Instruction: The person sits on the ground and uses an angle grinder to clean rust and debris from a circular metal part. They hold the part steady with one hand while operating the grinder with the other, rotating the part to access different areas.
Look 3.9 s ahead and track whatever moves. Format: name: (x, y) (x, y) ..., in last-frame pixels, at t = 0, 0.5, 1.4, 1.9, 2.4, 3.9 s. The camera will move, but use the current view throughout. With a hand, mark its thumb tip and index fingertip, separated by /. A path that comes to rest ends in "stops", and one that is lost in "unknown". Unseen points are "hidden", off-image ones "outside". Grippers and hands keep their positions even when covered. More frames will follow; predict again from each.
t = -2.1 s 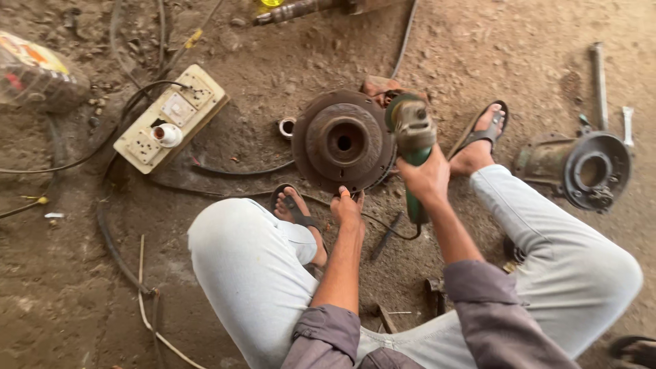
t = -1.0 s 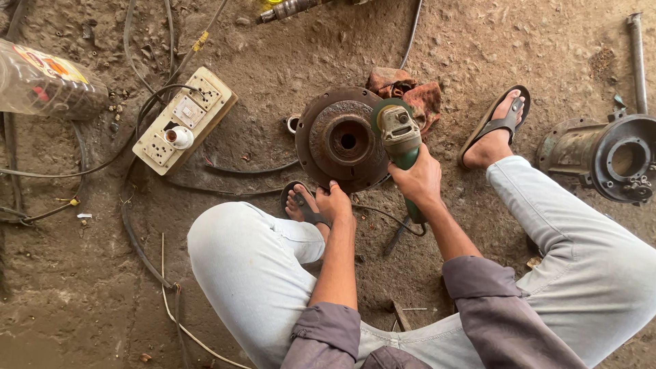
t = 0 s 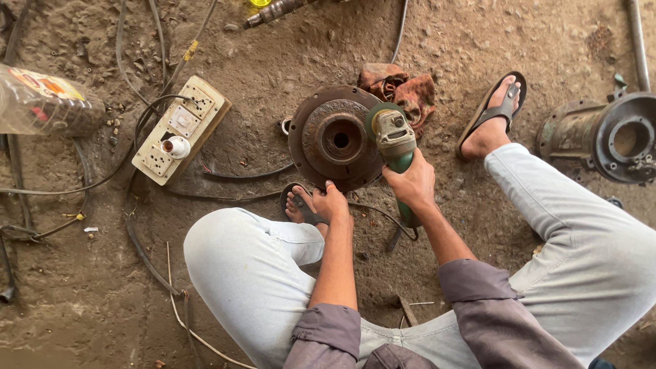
green angle grinder: (397, 148) (394, 153) (387, 155) (383, 156) (382, 157) (379, 161)
rusty round metal flange: (340, 139) (333, 141) (327, 142) (323, 142) stops
left hand: (327, 179)/(327, 183) (321, 182)/(318, 186) (316, 183)/(307, 185) (312, 184)/(304, 186) (313, 185)/(307, 184) (329, 197)/(290, 192)
right hand: (385, 167)/(402, 156) (381, 172)/(398, 161) (375, 175)/(392, 164) (373, 176)/(390, 166) (370, 176)/(389, 168) (368, 180)/(387, 169)

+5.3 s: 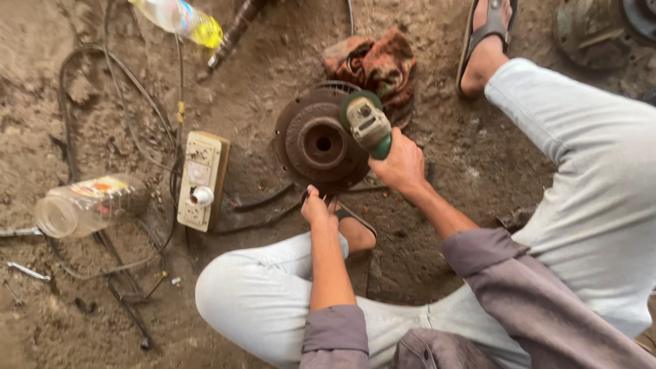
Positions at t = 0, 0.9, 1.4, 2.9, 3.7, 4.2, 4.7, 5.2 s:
green angle grinder: (374, 134) (378, 138) (386, 132) (389, 132) (382, 131) (379, 130) (383, 132) (391, 144)
rusty round metal flange: (324, 141) (328, 143) (331, 143) (338, 140) stops
left hand: (311, 183)/(315, 182) (323, 188)/(320, 191) (350, 184)/(346, 179) (355, 186)/(354, 181) (331, 183)/(312, 190) (334, 189)/(334, 188) (333, 187)/(323, 187) (335, 188)/(326, 188)
right hand: (372, 156)/(390, 140) (373, 160)/(391, 143) (378, 155)/(397, 138) (383, 157)/(401, 140) (379, 156)/(397, 137) (376, 152)/(393, 135) (380, 157)/(397, 140) (384, 167)/(403, 150)

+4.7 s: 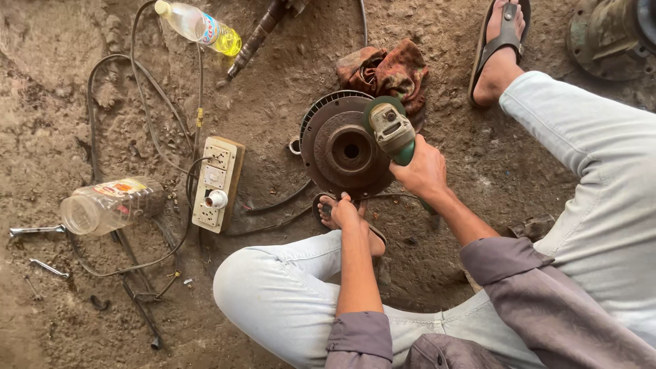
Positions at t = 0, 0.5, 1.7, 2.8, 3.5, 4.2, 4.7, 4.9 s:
green angle grinder: (397, 138) (404, 150) (407, 150) (404, 139) stops
left hand: (345, 192)/(335, 192) (346, 193)/(337, 193) (347, 190)/(344, 193) (359, 188)/(330, 197) (360, 188)/(340, 190) (361, 193)/(328, 202) (360, 193)/(324, 203) (359, 193)/(321, 203)
right hand: (393, 162)/(411, 146) (397, 173)/(416, 156) (399, 173)/(418, 157) (397, 162)/(416, 143) stops

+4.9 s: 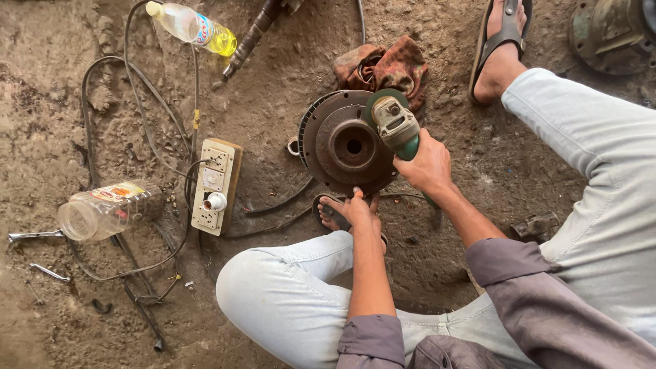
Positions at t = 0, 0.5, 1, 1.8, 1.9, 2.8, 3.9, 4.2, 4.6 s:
green angle grinder: (402, 134) (408, 141) (410, 144) (405, 147) (400, 148) (398, 144) (392, 137) (389, 133) (399, 129)
rusty round metal flange: (354, 144) (354, 142) (354, 142) (337, 148) (337, 148) (341, 148) (344, 150) (344, 150) (339, 155)
left hand: (359, 191)/(321, 202) (360, 189)/(323, 199) (359, 188)/(323, 200) (363, 180)/(370, 171) (363, 181)/(371, 175) (364, 187)/(369, 183) (366, 191)/(371, 185) (367, 191)/(369, 184) (362, 197)/(366, 191)
right hand: (397, 157)/(414, 142) (399, 163)/(418, 146) (402, 166)/(421, 149) (396, 169)/(416, 157) (393, 171)/(413, 157) (393, 165)/(411, 150) (389, 160)/(407, 141) (387, 156)/(403, 138) (393, 151)/(411, 134)

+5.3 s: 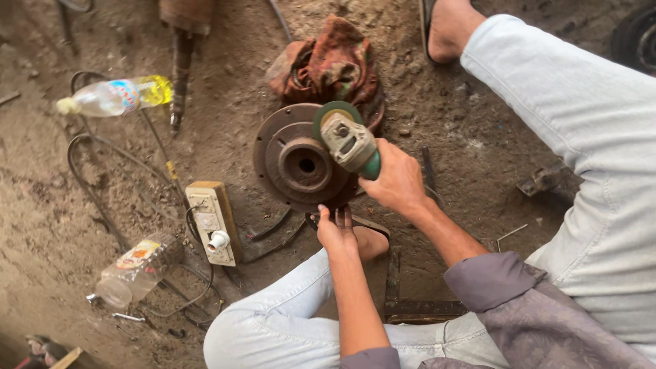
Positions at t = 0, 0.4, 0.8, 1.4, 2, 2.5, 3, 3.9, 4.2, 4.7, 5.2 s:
green angle grinder: (359, 152) (365, 145) (372, 138) (370, 135) (368, 134) (368, 135) (368, 133) (370, 136) (369, 136) (361, 127) (325, 123)
rusty round metal flange: (306, 160) (313, 149) (317, 141) (318, 139) (318, 140) (317, 141) (318, 141) (318, 141) (317, 141) (319, 141) (289, 145)
left hand: (322, 203)/(323, 201) (318, 195)/(322, 193) (339, 184)/(336, 179) (341, 180)/(350, 173) (342, 181)/(350, 174) (342, 181)/(351, 176) (341, 180)/(349, 175) (341, 181)/(350, 174) (339, 182)/(349, 174) (340, 180)/(349, 171) (332, 174)/(335, 170)
right hand: (362, 176)/(373, 149) (367, 172)/(381, 148) (369, 165)/(387, 143) (371, 161)/(386, 139) (368, 159)/(383, 137) (367, 162)/(382, 142) (368, 159)/(384, 139) (370, 161)/(385, 142) (369, 162)/(385, 144) (363, 153)/(379, 134) (329, 155)/(341, 121)

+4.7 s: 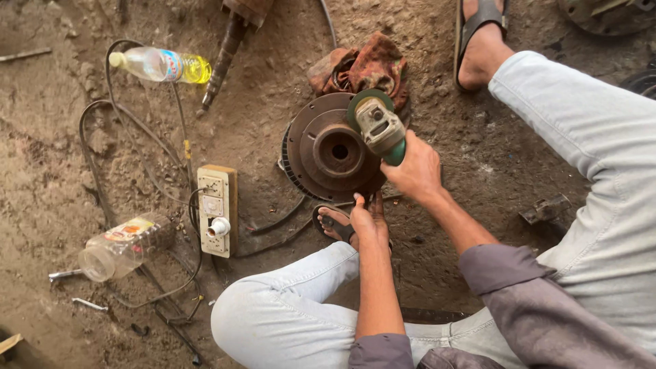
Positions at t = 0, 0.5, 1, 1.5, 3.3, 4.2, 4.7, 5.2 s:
green angle grinder: (386, 137) (360, 124) (382, 130) (370, 126) (355, 124) (356, 123) (360, 130) (356, 139)
rusty round metal flange: (338, 148) (308, 147) (316, 139) (309, 136) (306, 132) (311, 137) (304, 133) (304, 135)
left hand: (353, 188)/(361, 182) (344, 182)/(346, 181) (366, 180)/(365, 180) (309, 174)/(324, 169) (321, 167)/(324, 166) (312, 177)/(323, 170) (314, 181)/(326, 178) (295, 188)/(302, 181)
right hand: (384, 162)/(402, 146) (358, 154)/(373, 125) (377, 161)/(397, 135) (367, 154)/(387, 132) (396, 84)/(424, 55) (348, 149)/(365, 128) (356, 156)/(375, 136) (352, 167)/(370, 148)

